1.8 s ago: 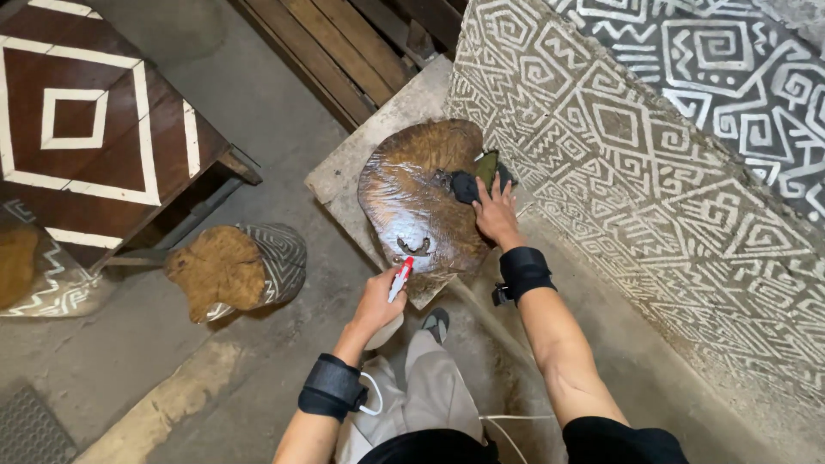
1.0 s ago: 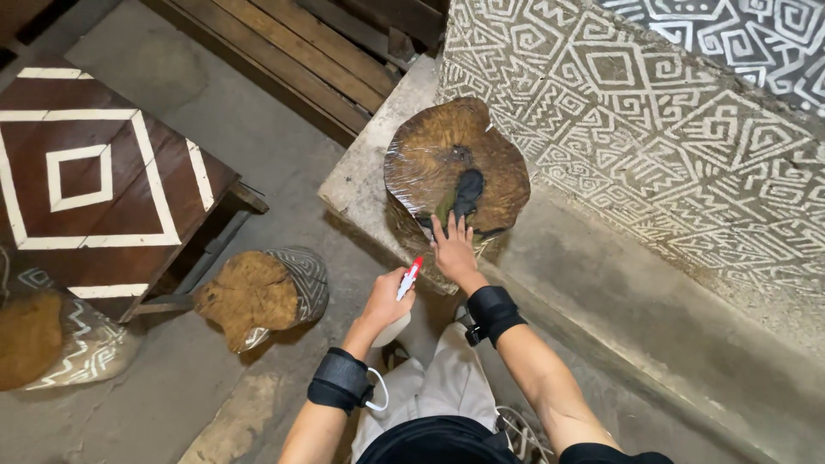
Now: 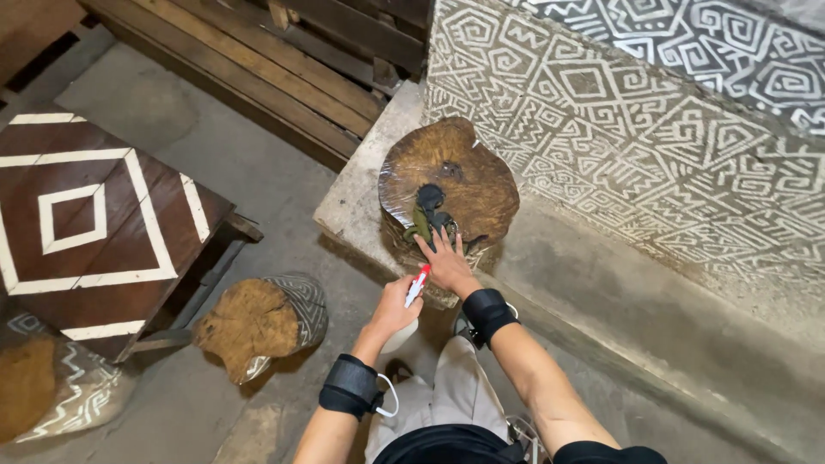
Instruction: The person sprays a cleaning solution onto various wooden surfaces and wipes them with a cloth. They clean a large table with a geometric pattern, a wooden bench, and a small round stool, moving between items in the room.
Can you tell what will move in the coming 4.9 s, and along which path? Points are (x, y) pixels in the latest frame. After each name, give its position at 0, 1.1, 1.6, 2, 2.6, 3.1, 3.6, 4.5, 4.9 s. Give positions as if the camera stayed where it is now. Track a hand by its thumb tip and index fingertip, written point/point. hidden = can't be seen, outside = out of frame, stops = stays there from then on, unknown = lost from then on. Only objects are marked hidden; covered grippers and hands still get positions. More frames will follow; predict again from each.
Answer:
white spray bottle with red nozzle: (407, 309) (435, 235) (419, 226) (400, 198) (377, 195) (362, 196) (358, 210) (412, 228) (400, 231)
green and dark gray cloth: (431, 217) (474, 157) (439, 169) (448, 184) (446, 167) (438, 163) (400, 163) (480, 170) (470, 154)
left hand: (419, 297)/(418, 284) (440, 224)/(436, 219) (425, 212)/(422, 202) (408, 188)/(409, 179) (388, 186)/(390, 177) (372, 186)/(374, 181) (366, 199)/(367, 192) (417, 212)/(412, 202) (403, 208)/(399, 203)
right hand: (420, 267)/(416, 236) (464, 184)/(471, 158) (450, 155)/(441, 153) (468, 170)/(457, 172) (433, 181)/(433, 160) (426, 169)/(430, 144) (389, 179)/(383, 155) (488, 184)/(476, 166) (472, 164)/(464, 141)

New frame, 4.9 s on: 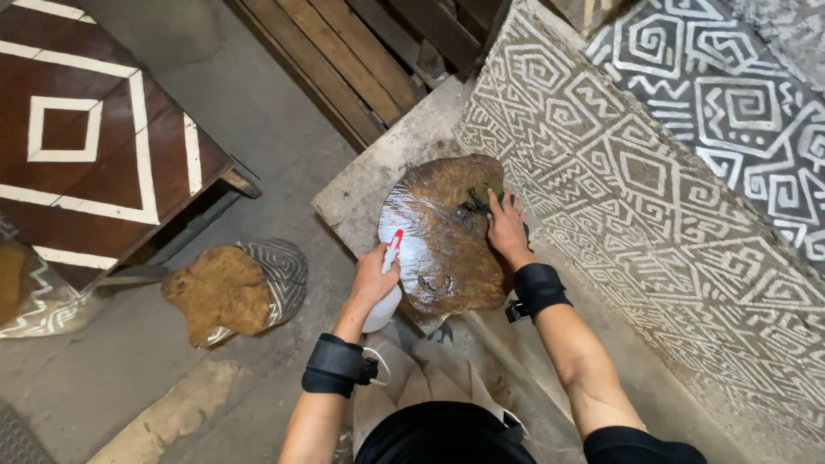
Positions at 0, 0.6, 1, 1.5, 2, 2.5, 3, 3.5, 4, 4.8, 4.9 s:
white spray bottle with red nozzle: (385, 281) (368, 274) (383, 295) (373, 295) (338, 275) (341, 288) (390, 339) (429, 342) (423, 303) (344, 227) (340, 230)
green and dark gray cloth: (490, 205) (425, 272) (493, 254) (454, 228) (420, 191) (390, 233) (434, 300) (481, 287) (491, 230) (444, 164) (429, 165)
left hand: (396, 258)/(394, 249) (379, 254)/(375, 245) (394, 273)/(391, 265) (383, 274)/(382, 265) (353, 254)/(354, 249) (353, 267)/(352, 259) (403, 317)/(400, 308) (445, 324)/(442, 315) (439, 287)/(442, 279) (355, 216)/(364, 206) (352, 218)/(362, 204)
right hand: (488, 216)/(488, 189) (428, 286)/(408, 269) (502, 271)/(487, 250) (444, 239)/(446, 211) (412, 201)/(413, 170) (382, 247)/(366, 226) (429, 324)/(407, 307) (492, 302)/(482, 283) (496, 248)/(495, 222) (434, 170)/(443, 147) (419, 174)/(425, 149)

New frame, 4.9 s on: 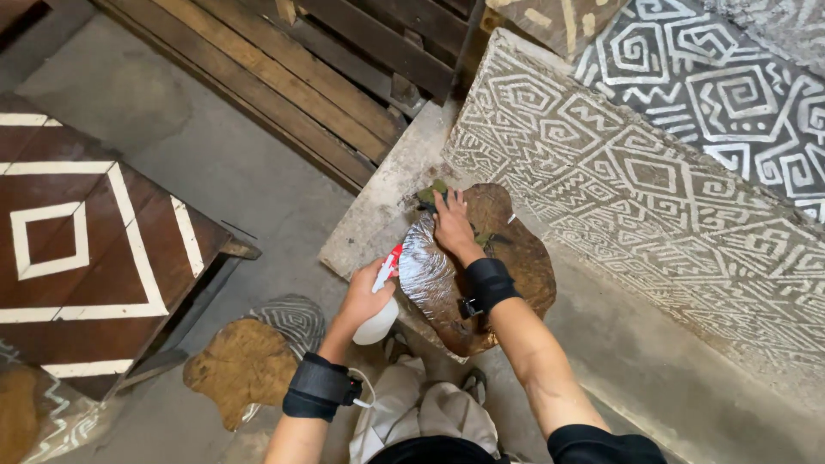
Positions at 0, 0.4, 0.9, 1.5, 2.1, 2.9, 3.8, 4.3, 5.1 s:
white spray bottle with red nozzle: (379, 296) (391, 336) (456, 395) (498, 378) (463, 321) (386, 287) (469, 405) (492, 384) (409, 292)
green and dark gray cloth: (443, 204) (408, 266) (460, 332) (521, 307) (522, 234) (431, 222) (496, 342) (535, 283) (489, 234)
left hand: (388, 282)/(394, 265) (397, 320)/(397, 298) (463, 375)/(460, 356) (511, 362)/(510, 346) (482, 294)/(479, 283) (398, 266)/(397, 248) (479, 377)/(471, 367) (509, 356)/(500, 345) (422, 268)/(420, 256)
right hand: (436, 215)/(437, 188) (407, 279)/(390, 259) (468, 354)/(451, 342) (548, 331)/(524, 308) (519, 251)/(521, 225) (428, 241)/(420, 213) (518, 363)/(488, 349) (549, 303)/(537, 280) (466, 249)/(486, 224)

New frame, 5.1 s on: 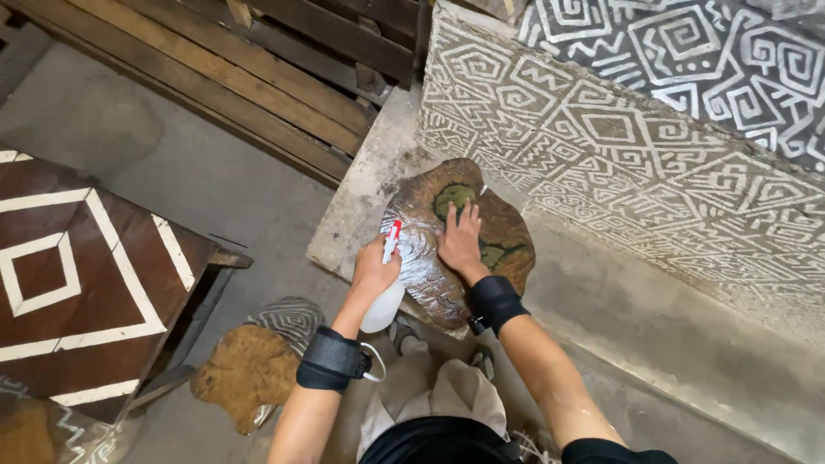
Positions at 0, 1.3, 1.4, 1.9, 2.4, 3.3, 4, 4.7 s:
white spray bottle with red nozzle: (385, 276) (358, 281) (364, 285) (423, 331) (493, 339) (415, 274) (355, 280) (441, 337)
green and dark gray cloth: (460, 210) (413, 202) (405, 216) (453, 297) (513, 261) (507, 237) (423, 196) (452, 284)
left hand: (395, 251)/(392, 240) (367, 254)/(365, 246) (371, 258)/(369, 251) (431, 307)/(425, 298) (505, 317)/(503, 303) (430, 243)/(425, 239) (364, 258)/(362, 250) (449, 317)/(443, 308)
right hand: (440, 229)/(457, 201) (401, 223)/(404, 193) (391, 242)/(391, 211) (446, 331)/(431, 305) (531, 285)/(517, 261) (461, 241)/(490, 213) (387, 239)/(397, 196) (461, 349)/(447, 325)

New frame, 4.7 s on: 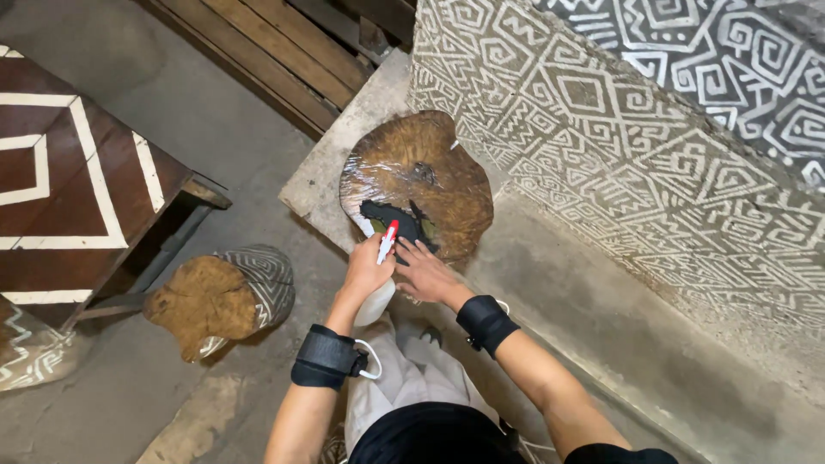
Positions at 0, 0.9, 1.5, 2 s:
white spray bottle with red nozzle: (379, 272) (394, 242) (316, 211) (333, 251)
green and dark gray cloth: (402, 227) (459, 176) (403, 133) (360, 196)
left hand: (389, 253)/(386, 245) (410, 220)/(411, 210) (328, 192)/(329, 178) (342, 230)/(340, 222)
right hand: (399, 290)/(390, 266) (426, 204)/(436, 175) (362, 166)/(384, 129) (351, 252)/(341, 216)

